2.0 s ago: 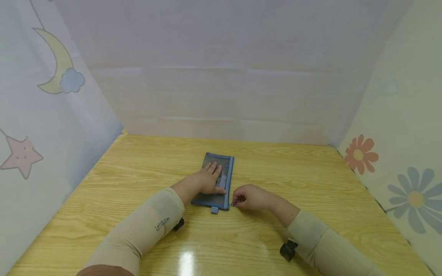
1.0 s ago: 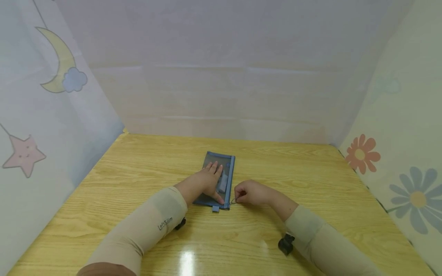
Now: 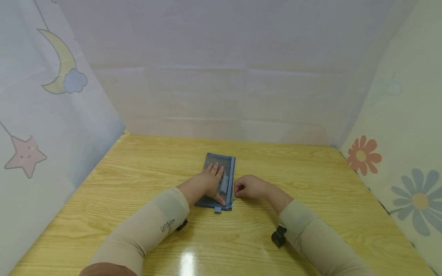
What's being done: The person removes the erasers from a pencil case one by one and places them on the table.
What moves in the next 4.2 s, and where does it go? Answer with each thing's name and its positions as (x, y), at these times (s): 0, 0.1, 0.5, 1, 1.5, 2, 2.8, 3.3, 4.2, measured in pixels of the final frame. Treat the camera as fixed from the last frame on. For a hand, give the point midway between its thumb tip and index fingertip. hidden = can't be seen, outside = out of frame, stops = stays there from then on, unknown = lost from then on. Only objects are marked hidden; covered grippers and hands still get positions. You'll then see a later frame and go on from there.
right hand: (241, 197) (241, 196) (241, 193) (245, 185) (244, 188) stops

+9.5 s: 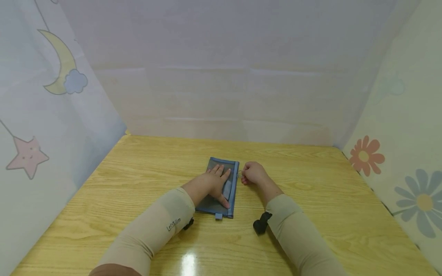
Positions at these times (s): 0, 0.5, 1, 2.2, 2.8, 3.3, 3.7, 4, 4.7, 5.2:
right hand: (247, 174) (248, 172) (249, 170) (249, 167) (250, 165) stops

